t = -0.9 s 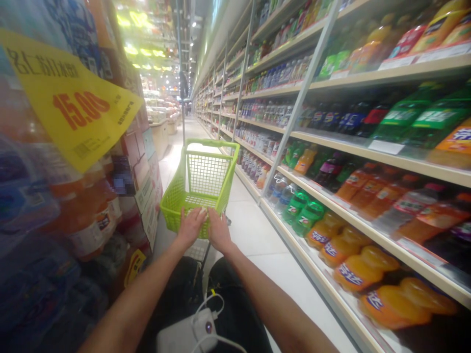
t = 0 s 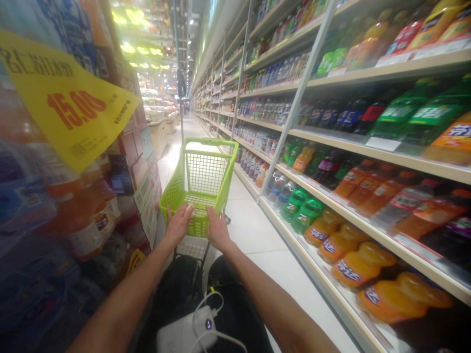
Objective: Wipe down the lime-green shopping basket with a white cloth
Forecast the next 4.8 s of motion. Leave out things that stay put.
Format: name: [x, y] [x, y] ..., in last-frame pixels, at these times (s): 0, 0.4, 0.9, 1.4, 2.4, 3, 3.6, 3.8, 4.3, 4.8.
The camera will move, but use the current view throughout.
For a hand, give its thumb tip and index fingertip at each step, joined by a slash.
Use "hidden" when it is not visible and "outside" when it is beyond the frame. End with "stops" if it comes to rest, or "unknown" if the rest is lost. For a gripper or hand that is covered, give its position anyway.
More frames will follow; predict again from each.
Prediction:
lime-green shopping basket cart: [199, 192] [201, 193] [203, 189] [215, 191] [224, 186] [226, 187] stops
white cloth: hidden hidden [187, 212] [220, 213] [221, 207] [233, 208] [226, 208] [222, 213] [206, 226] [202, 239]
left hand: [193, 217]/[196, 209] [199, 223]/[202, 209] [181, 220]/[177, 207] [190, 216]/[194, 205] [201, 211]/[207, 201] [202, 213]/[210, 202] [215, 207]/[215, 198] [217, 214]/[216, 212] [214, 222]/[212, 224] [204, 228]/[203, 229]
right hand: [211, 227]/[206, 208] [199, 225]/[197, 209] [190, 217]/[186, 208] [224, 216]/[218, 211] [224, 211]/[219, 206] [237, 210]/[231, 205] [229, 206]/[227, 205] [228, 210]/[225, 207] [214, 239]/[210, 224] [206, 243]/[199, 234]

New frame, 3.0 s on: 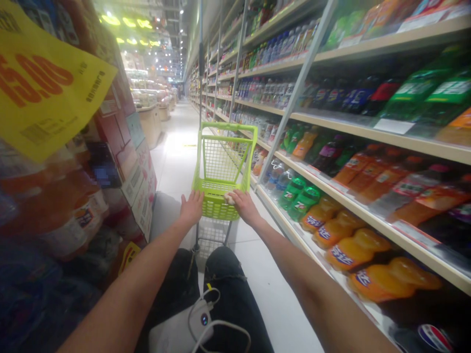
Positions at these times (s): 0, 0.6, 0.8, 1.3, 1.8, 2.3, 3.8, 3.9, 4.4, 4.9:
white cloth: [230, 199] [221, 199] [217, 205] [201, 219] [197, 232] [194, 204] hidden [225, 210] hidden hidden
left hand: [197, 205]/[204, 193] [210, 198]/[210, 189] [212, 206]/[211, 203] [209, 215]/[207, 216] [198, 220]/[198, 222] [188, 222]/[187, 222] [209, 221]/[213, 210] [212, 221]/[216, 209] [222, 227]/[230, 214] [225, 225]/[234, 212]
right hand: [234, 201]/[228, 195] [225, 197]/[223, 195] [224, 202]/[221, 198] [210, 231]/[205, 216] [202, 236]/[194, 227] [199, 215]/[194, 210] [223, 224]/[218, 218] [229, 222]/[223, 214] [235, 225]/[229, 218] [239, 226]/[234, 219]

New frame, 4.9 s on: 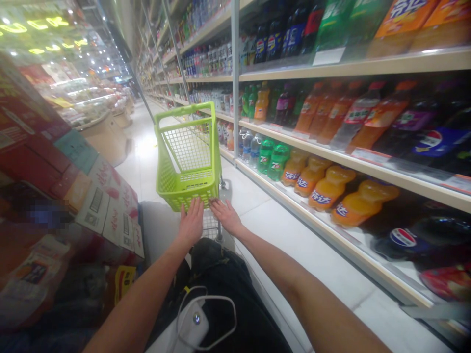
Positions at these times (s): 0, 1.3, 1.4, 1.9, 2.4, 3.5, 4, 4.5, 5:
lime-green shopping basket cart: [188, 163] [171, 178] [171, 180] [172, 181] [176, 177] [185, 186] stops
white cloth: hidden [194, 200] [197, 202] [200, 203] [212, 201] [239, 176] [227, 178] [217, 178] [241, 174]
left hand: [198, 219]/[203, 202] [184, 229]/[183, 206] [184, 229]/[183, 206] [195, 229]/[199, 206] [181, 204]/[188, 186] [172, 204]/[181, 182] [169, 207]/[179, 184] [163, 210]/[168, 185] [164, 212]/[169, 187]
right hand: [215, 213]/[209, 208] [198, 202]/[190, 197] [200, 203]/[192, 200] [207, 206]/[197, 202] [218, 204]/[209, 195] [243, 171]/[236, 165] [234, 182]/[226, 173] [231, 177]/[224, 170] [246, 177]/[240, 167]

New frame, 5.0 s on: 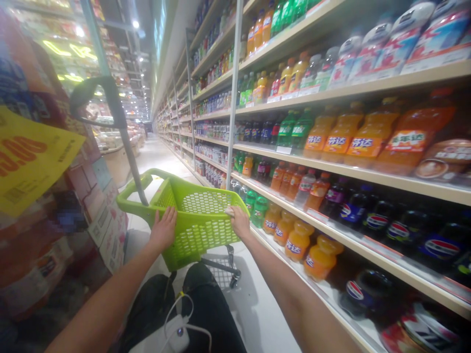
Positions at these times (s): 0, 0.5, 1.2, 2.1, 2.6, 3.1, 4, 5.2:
white cloth: [229, 212] [203, 211] [206, 220] [220, 210] [208, 216] [178, 207] [116, 136] [159, 234]
left hand: [170, 229]/[177, 211] [201, 214]/[199, 218] [205, 214]/[206, 214] [164, 221]/[170, 205] [164, 225]/[169, 208] [140, 222]/[144, 203] [134, 227]/[139, 204] [131, 226]/[139, 203]
right hand: [232, 214]/[228, 207] [207, 211]/[204, 202] [210, 229]/[201, 217] [226, 215]/[218, 209] [213, 222]/[206, 212] [181, 213]/[177, 203] [127, 146]/[112, 137] [163, 246]/[156, 243]

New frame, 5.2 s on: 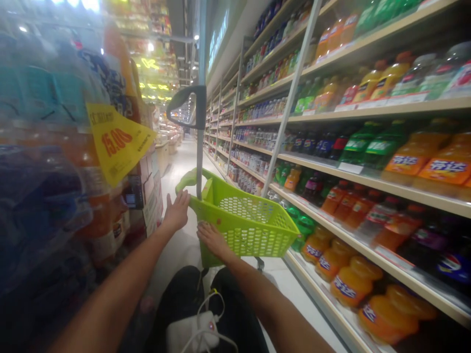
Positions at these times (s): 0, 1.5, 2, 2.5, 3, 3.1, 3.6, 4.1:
lime-green shopping basket cart: [233, 218] [235, 214] [236, 213] [235, 212] [236, 211] stops
white cloth: [200, 227] [214, 201] [223, 221] [231, 233] [248, 224] [249, 228] [259, 227] [274, 223]
left hand: [182, 213]/[190, 194] [195, 230]/[201, 213] [207, 235]/[214, 221] [222, 238]/[229, 224] [234, 236]/[241, 221] [236, 239]/[242, 224] [246, 237]/[254, 224] [258, 238]/[266, 226]
right hand: [203, 239]/[197, 234] [214, 215]/[208, 207] [224, 232]/[217, 225] [232, 239]/[227, 233] [247, 235]/[241, 227] [249, 240]/[242, 233] [258, 237]/[252, 229] [273, 234]/[268, 224]

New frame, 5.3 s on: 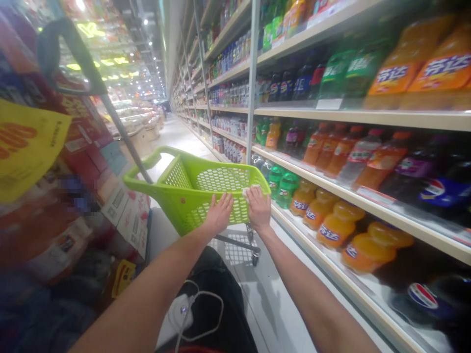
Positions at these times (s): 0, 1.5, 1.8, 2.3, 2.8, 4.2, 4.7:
white cloth: [248, 192] [230, 207] [228, 206] [223, 213] [209, 202] [182, 204] [165, 197]
left hand: [225, 214]/[234, 200] [207, 218]/[215, 202] [205, 219]/[212, 203] [198, 219]/[207, 202] [190, 218]/[198, 201] [163, 221]/[169, 203] [150, 221]/[155, 202]
right hand: [251, 202]/[245, 192] [233, 216]/[226, 207] [230, 214]/[223, 205] [225, 220]/[218, 212] [211, 212]/[204, 205] [187, 214]/[178, 209] [168, 207]/[160, 202]

